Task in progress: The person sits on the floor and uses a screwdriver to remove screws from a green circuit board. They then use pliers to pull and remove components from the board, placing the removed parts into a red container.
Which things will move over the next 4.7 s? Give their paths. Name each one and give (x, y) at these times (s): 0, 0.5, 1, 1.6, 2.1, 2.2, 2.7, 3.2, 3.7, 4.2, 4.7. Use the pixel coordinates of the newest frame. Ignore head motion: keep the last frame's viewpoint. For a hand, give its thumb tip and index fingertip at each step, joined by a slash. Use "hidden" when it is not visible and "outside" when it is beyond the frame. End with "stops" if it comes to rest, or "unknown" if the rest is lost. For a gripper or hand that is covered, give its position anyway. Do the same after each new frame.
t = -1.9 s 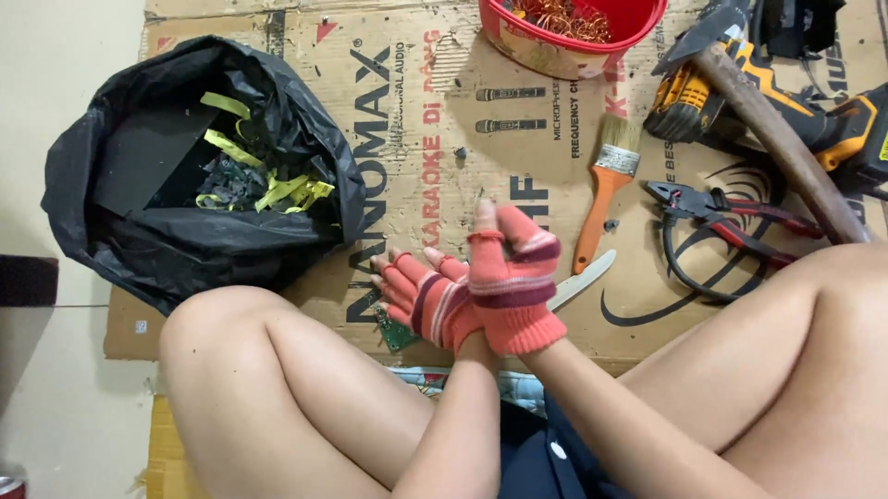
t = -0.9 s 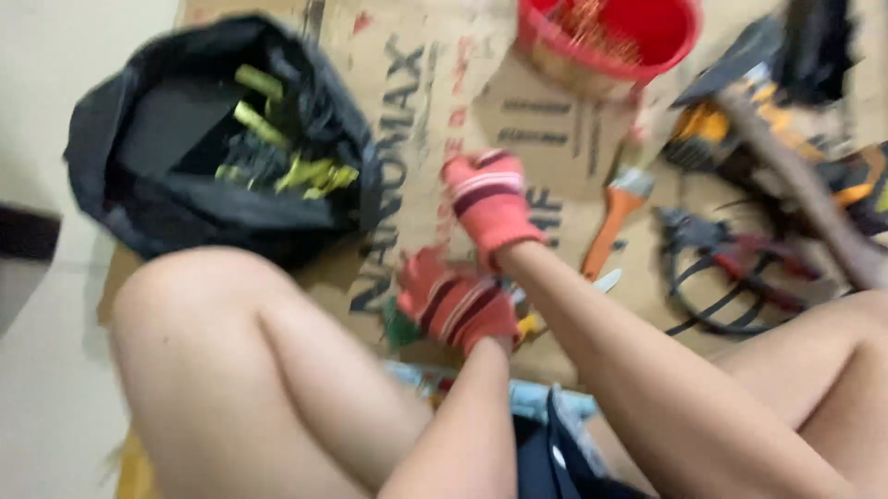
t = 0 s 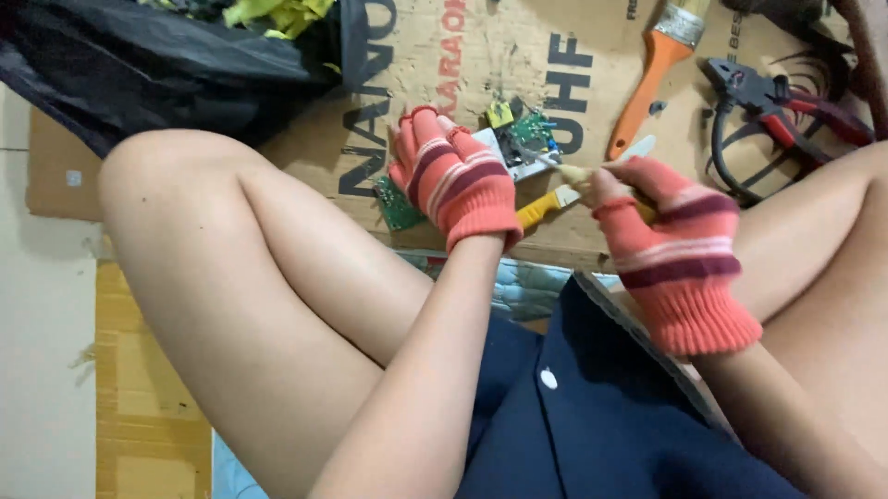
green circuit board: (479, 159) (495, 167) (461, 166) (480, 156) (461, 153) (460, 149) (463, 127) (476, 127) (502, 129) (505, 121) (469, 156)
screwdriver with yellowish handle: (576, 176) (554, 196) (572, 180) (566, 53) stops
red and black pliers: (780, 108) (780, 108) (780, 108) (740, 83) (755, 74) (762, 66) outside (640, 151) (643, 126) (617, 132) (599, 168)
small transformer with yellow tape: (501, 114) (496, 112) (487, 106) (487, 106) (484, 92) (496, 81) (488, 68) (513, 36) (551, 36) (567, 36) (544, 79)
black cable piece: (727, 180) (727, 180) (727, 180) (727, 180) (727, 180) (727, 180) (700, 46) outside stops
left hand: (456, 123)/(449, 117) (500, 120)/(480, 106) (466, 69)/(453, 69) (492, 141)/(475, 94) (475, 104)/(488, 78) (492, 100)/(495, 75) (499, 55)/(501, 45) (499, 31)/(500, 18) (556, 16)/(562, 11) (586, 28)/(571, 16) (554, 77)/(545, 51)
right hand: (593, 178)/(590, 170) (581, 233)/(579, 214) (607, 214)/(601, 192) (744, 187)/(772, 123) (764, 140)/(791, 86) (758, 125)/(792, 79) (798, 78)/(792, 28) (670, 216)/(668, 159) (655, 205)/(675, 149) (618, 217)/(633, 168) (621, 230)/(629, 168)

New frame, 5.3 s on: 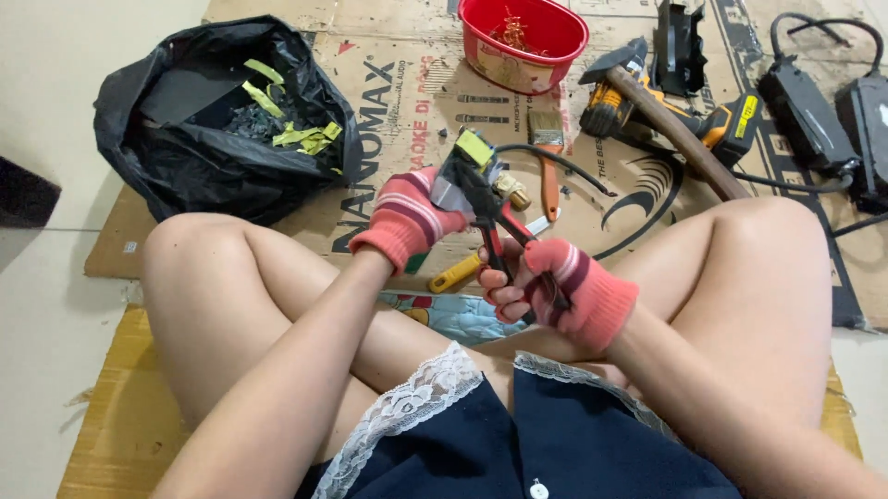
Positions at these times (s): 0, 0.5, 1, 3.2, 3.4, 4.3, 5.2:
green circuit board: (447, 198) (404, 176) (415, 190) (349, 223) (349, 223) (379, 209) (412, 221)
red and black pliers: (499, 229) (530, 193) (524, 219) (605, 199) stops
small transformer with yellow tape: (475, 150) hidden hidden (429, 222) (375, 232) (390, 239) (389, 236)
left hand: (463, 221)/(452, 196) (437, 172)/(422, 154) (434, 208)/(405, 190) (399, 221)/(409, 229) (359, 230)/(379, 236) (379, 229)/(386, 235) (375, 237)/(384, 243)
right hand: (526, 281)/(487, 251) (531, 266)/(498, 219) (545, 265)/(499, 226) (497, 198)/(484, 201) (565, 298)/(583, 294) (426, 242)/(414, 198) (450, 242)/(452, 212)

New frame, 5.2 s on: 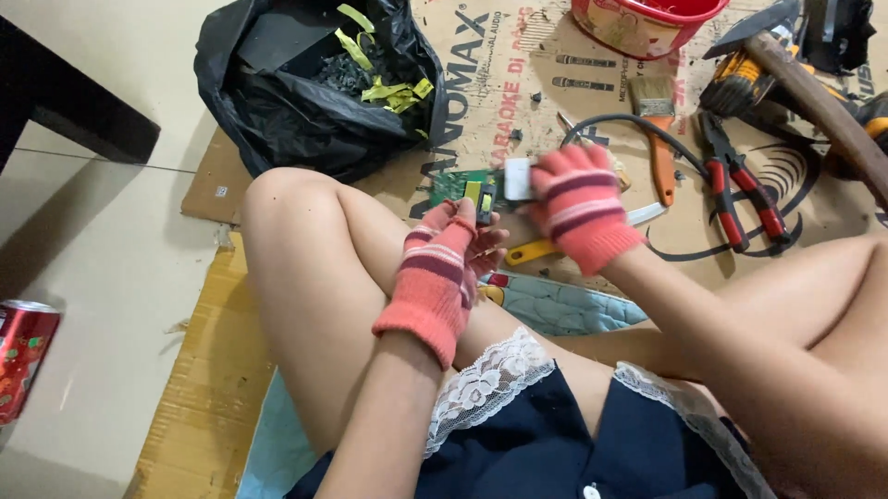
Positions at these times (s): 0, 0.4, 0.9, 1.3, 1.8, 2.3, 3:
green circuit board: (502, 184) (516, 195) (502, 193) (451, 195) (547, 192) stops
small transformer with yellow tape: (479, 200) (480, 189) (456, 173) (488, 188) (515, 211) (557, 172) (553, 176)
black cable piece: (631, 119) (631, 119) (631, 119) (631, 119) (643, 116) (669, 110) (669, 110)
orange-handled paintbrush: (658, 137) (658, 137) (658, 137) (658, 137) (651, 135) (676, 141) (676, 141)
left hand: (464, 199)/(471, 206) (472, 184)/(476, 195) (449, 171)/(458, 179) (482, 189)/(491, 199) (509, 200)/(500, 197) (549, 171)/(541, 163) (550, 199)/(544, 176)
right hand: (533, 210)/(540, 178) (601, 241)/(603, 237) (552, 222)/(537, 163) (496, 220)/(487, 177) (627, 216)/(615, 158) (673, 231)/(651, 215) (655, 223)/(635, 214)

